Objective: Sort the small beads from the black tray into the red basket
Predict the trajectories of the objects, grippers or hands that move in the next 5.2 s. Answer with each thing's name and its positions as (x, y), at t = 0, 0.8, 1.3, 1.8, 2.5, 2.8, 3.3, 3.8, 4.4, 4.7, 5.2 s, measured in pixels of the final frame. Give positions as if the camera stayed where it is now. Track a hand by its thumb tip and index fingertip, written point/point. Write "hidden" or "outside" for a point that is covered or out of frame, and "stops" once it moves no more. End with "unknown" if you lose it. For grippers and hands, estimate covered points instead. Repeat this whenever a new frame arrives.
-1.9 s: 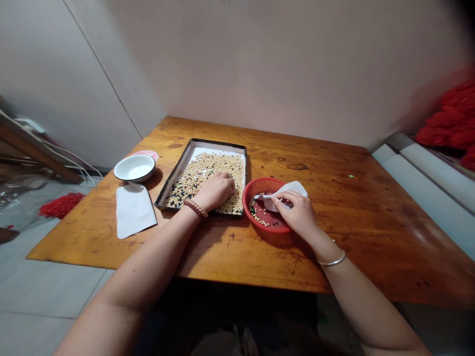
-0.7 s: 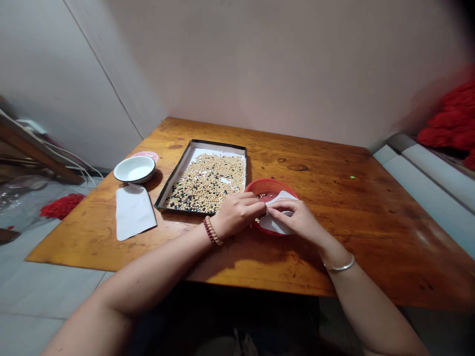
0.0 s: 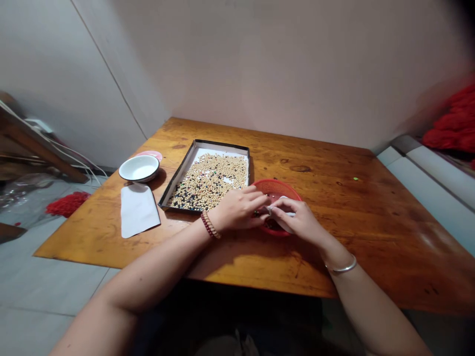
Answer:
white paper tissue: (281, 215) (271, 216) (272, 212) (271, 209) (276, 209) (278, 216) (277, 216) (278, 210) (279, 207) (280, 211) (280, 213)
left hand: (266, 211)/(264, 203) (227, 193)/(227, 195) (226, 191)/(224, 194) (231, 184)/(229, 188) (267, 207)/(267, 203) (269, 210)/(271, 207) (269, 209)/(261, 212) (268, 211)/(266, 210) (269, 212)/(261, 214) (269, 214)/(266, 213) (269, 211)/(266, 209)
right hand: (272, 210)/(269, 213) (271, 212)/(271, 215) (272, 209)/(270, 209) (276, 203)/(271, 202) (281, 199)/(271, 200) (275, 206)/(266, 207) (272, 210)/(267, 209) (271, 211)/(266, 209) (272, 211)/(268, 212) (275, 208)/(271, 205) (274, 209)/(272, 204)

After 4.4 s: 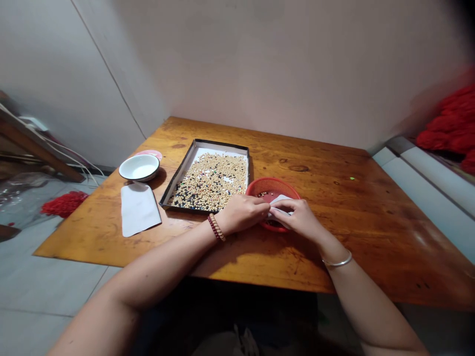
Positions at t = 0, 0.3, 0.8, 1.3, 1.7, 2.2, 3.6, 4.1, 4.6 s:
left hand: (269, 210)/(261, 212) (269, 211)/(266, 211) (270, 209)/(266, 207) (271, 208)/(265, 206) (270, 209)/(266, 207) (270, 207)/(267, 204) (225, 184)/(225, 184) (231, 190)/(226, 192) (229, 194)/(226, 195)
right hand: (272, 209)/(268, 210) (275, 206)/(271, 203) (274, 207)/(272, 203) (272, 210)/(271, 203) (273, 209)/(270, 208) (274, 207)/(271, 208) (276, 202)/(270, 202) (281, 198)/(277, 199) (282, 196)/(279, 198)

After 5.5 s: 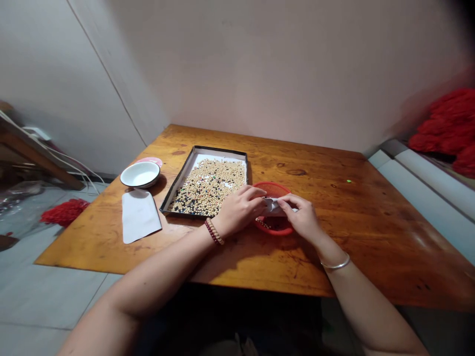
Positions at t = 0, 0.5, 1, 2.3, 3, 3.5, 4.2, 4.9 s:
white paper tissue: (272, 208) (276, 212) (276, 217) (277, 213) (273, 216) stops
left hand: (266, 208)/(264, 205) (269, 213)/(269, 209) (269, 217)/(267, 215) (263, 212)/(263, 212) (269, 214)/(266, 207) (263, 206)/(260, 208) (264, 210)/(262, 210) (265, 212)/(264, 212)
right hand: (278, 200)/(275, 204) (278, 205)/(272, 212) (272, 212)/(266, 215) (273, 210)/(270, 209) (272, 212)/(267, 213) (272, 211)/(267, 210) stops

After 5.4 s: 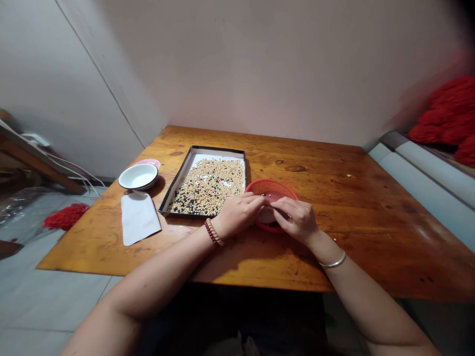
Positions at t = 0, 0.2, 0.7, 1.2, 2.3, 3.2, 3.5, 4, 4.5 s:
white paper tissue: (269, 214) (269, 212) (269, 213) (269, 213) (273, 214) (274, 212) (274, 212) (277, 208) (294, 205)
left hand: (265, 208)/(265, 206) (266, 207)/(267, 203) (263, 207)/(261, 206) (264, 207)/(265, 205) (265, 208)/(257, 210) (265, 207)/(266, 205) (264, 210)/(267, 206) (262, 205)/(263, 203) (252, 191)/(250, 190)
right hand: (274, 209)/(268, 206) (274, 209)/(268, 206) (273, 211)/(269, 209) (274, 208)/(270, 206) (269, 209)/(266, 208) (271, 209)/(265, 200) (269, 209)/(263, 210) (279, 202)/(272, 201) (299, 188)/(305, 206)

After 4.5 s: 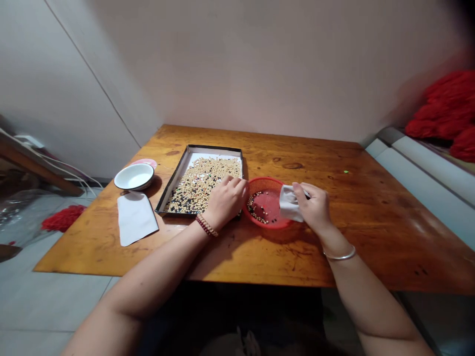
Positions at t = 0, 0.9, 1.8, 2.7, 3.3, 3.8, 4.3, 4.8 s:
white paper tissue: (290, 203) (284, 205) (283, 205) (278, 205) stops
left hand: (248, 189)/(246, 189) (230, 192)/(230, 195) (234, 190)/(232, 192) (267, 206)/(268, 203) (267, 209)/(267, 204) stops
right hand: (294, 185)/(301, 203) (282, 190)/(279, 191) (278, 192)/(277, 195) (282, 193)/(279, 195) (281, 194)/(277, 199) stops

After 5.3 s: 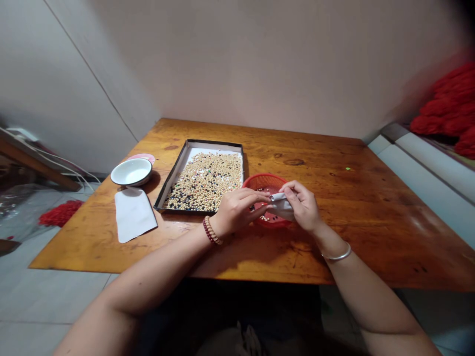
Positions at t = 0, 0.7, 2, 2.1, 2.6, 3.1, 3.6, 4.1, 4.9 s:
white paper tissue: (281, 205) (275, 205) (273, 208) (272, 208) (275, 206) (274, 209) (275, 210) (280, 206) (315, 184)
left hand: (269, 209)/(269, 202) (266, 203)/(262, 199) (267, 203)/(267, 201) (265, 202)/(265, 202) (264, 201)/(267, 200) (266, 203)/(266, 202) (268, 204)/(267, 204) (264, 206)/(266, 202) (251, 189)/(251, 186)
right hand: (285, 190)/(280, 195) (272, 200)/(266, 201) (271, 202)/(267, 203) (270, 203)/(267, 204) (270, 204)/(268, 201) (270, 205)/(267, 207) (270, 206)/(266, 206) (271, 204)/(268, 204) (320, 171)/(319, 185)

